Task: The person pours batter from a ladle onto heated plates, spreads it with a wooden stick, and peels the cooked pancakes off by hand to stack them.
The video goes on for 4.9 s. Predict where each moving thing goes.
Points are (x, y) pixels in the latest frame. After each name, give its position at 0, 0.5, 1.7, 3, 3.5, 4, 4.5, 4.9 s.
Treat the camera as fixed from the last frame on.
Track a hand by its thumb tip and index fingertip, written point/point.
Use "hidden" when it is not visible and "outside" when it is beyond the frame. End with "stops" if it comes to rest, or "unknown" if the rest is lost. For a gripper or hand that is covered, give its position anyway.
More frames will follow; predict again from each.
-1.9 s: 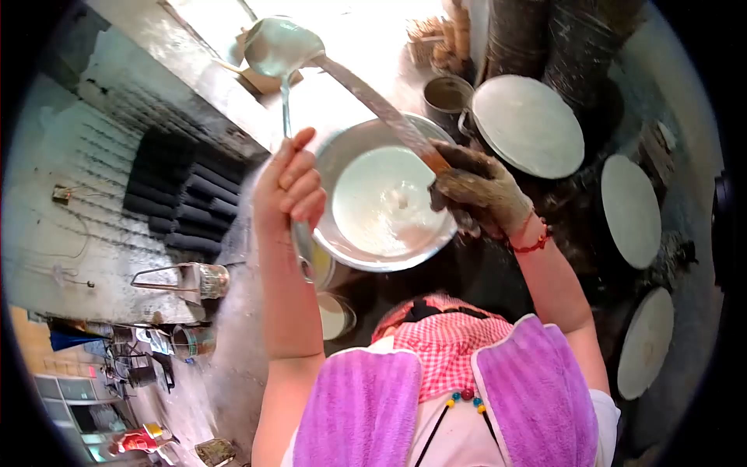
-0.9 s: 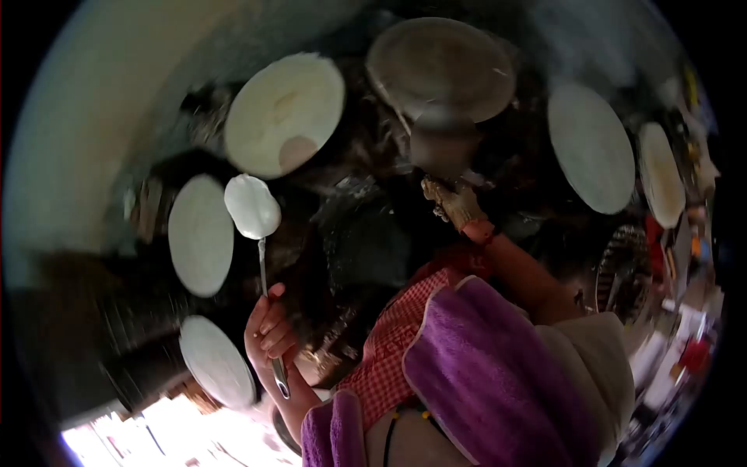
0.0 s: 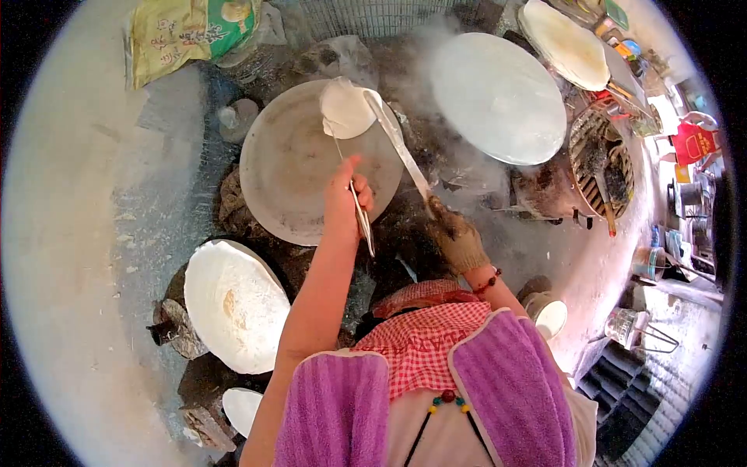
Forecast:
metal ladle: (342, 158) (194, 198) (155, 315) (244, 381) (246, 385) (232, 347) (269, 254) (337, 251)
flat wooden spreading stick: (400, 149) (385, 129) (335, 132) (312, 153) (318, 130) (308, 121) (310, 178) (423, 192)
left hand: (344, 161)/(357, 160) (186, 198)/(192, 174) (172, 316)/(166, 298) (276, 382)/(267, 364) (278, 385)/(270, 367) (267, 355)/(264, 338) (304, 298)/(280, 281) (355, 306)/(336, 283)
right hand: (435, 228)/(437, 205) (403, 194)/(407, 175) (371, 171)/(374, 157) (383, 155)/(370, 140) (378, 122)/(355, 114) (366, 124)/(351, 115) (379, 166)/(368, 157) (464, 231)/(462, 211)

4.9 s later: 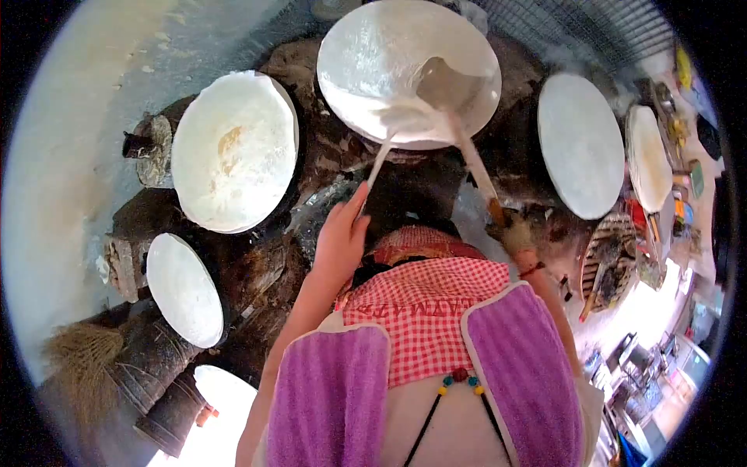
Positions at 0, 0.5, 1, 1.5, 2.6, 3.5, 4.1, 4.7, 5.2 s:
metal ladle: (383, 154) (208, 208) (188, 252) (227, 262) (381, 142) (360, 267) (276, 410) (251, 427) (255, 383)
flat wooden spreading stick: (475, 166) (328, 101) (470, 98) (483, 97) (472, 136) (411, 154) (345, 167) outside (225, 36)
left hand: (361, 217)/(360, 182) (224, 239)/(239, 220) (206, 276)/(216, 256) (254, 284)/(257, 259) (393, 166)/(402, 161) (355, 312)/(383, 272) (288, 424)/(285, 409) (281, 452)/(270, 430) (271, 413)/(268, 387)
right hand: (487, 223)/(495, 205) (337, 167)/(339, 166) (476, 165)/(476, 175) (503, 156)/(507, 151) (495, 181)/(492, 164) (470, 188)/(460, 170) (405, 225)/(394, 212) (311, 86)/(284, 70) (245, 80)/(265, 73)

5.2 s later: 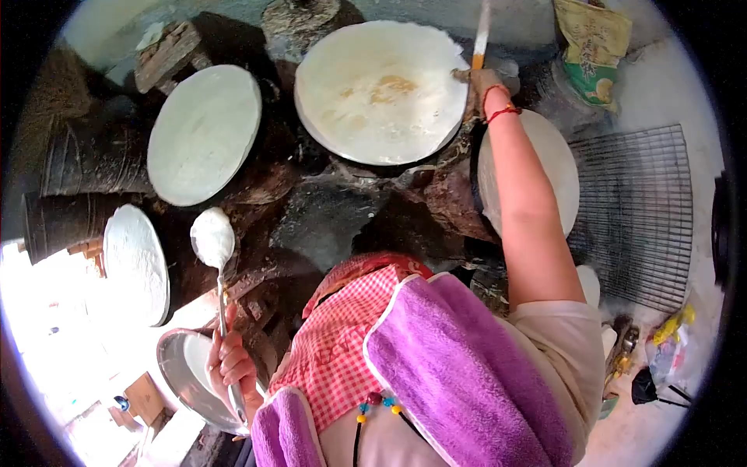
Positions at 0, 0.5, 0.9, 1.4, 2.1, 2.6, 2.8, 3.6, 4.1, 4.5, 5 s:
metal ladle: (221, 292) (244, 299) (417, 339) (547, 357) (497, 384) (222, 425) (200, 431) (203, 422) outside (236, 447) (246, 445)
flat wooden spreading stick: (482, 33) (647, 182) (641, 384) (629, 354) (595, 300) (206, 335) (180, 306) (156, 270) (154, 318) (151, 319) (170, 353)
thin pancake with a browned center: (382, 92) (500, 188) (590, 365) (605, 376) (585, 368) stops
left hand: (212, 336)/(232, 307) (236, 330)/(252, 314) (384, 359)/(413, 353) (532, 378)/(541, 369) (470, 410)/(496, 388) (230, 435)/(229, 424) (212, 443)/(208, 429) (219, 437)/(209, 421) outside/(221, 463) (251, 456)/(239, 442) (252, 445)/(241, 438)
right hand: (453, 68)/(466, 81) (591, 210)/(587, 197) (625, 383)/(626, 378) (608, 386)/(610, 381) (554, 349)/(555, 339) (283, 368)/(267, 348) (232, 332)/(216, 317) (197, 279)/(185, 267) (185, 311)/(179, 304) (175, 313)/(177, 308) (176, 276)/(161, 278)

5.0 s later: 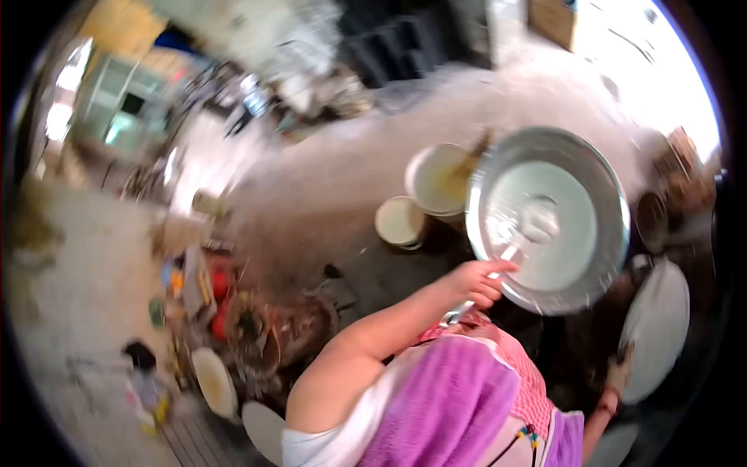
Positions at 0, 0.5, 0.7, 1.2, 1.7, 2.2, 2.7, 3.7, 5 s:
metal ladle: (508, 253) (503, 225) (528, 222) (525, 233) (561, 256) (675, 221) (538, 247) (580, 350) outside
flat wooden spreading stick: (618, 305) (593, 284) (581, 274) (554, 267) (570, 292) (685, 286) (562, 319) (570, 440) outside
left hand: (501, 265)/(519, 267) (502, 250)/(527, 229) (511, 231)/(525, 242) (517, 240)/(509, 241) (556, 264)/(554, 277) (655, 233)/(666, 259) (531, 253)/(544, 264) (568, 348)/(558, 352) (581, 466)/outside
right hand: (613, 358)/(629, 341) (585, 327)/(592, 308) (574, 327)/(580, 318) (552, 302)/(553, 296) (554, 349)/(564, 333) (641, 378)/(658, 333) (565, 384)/(563, 370) (518, 450)/(525, 444) (510, 463)/(503, 466)

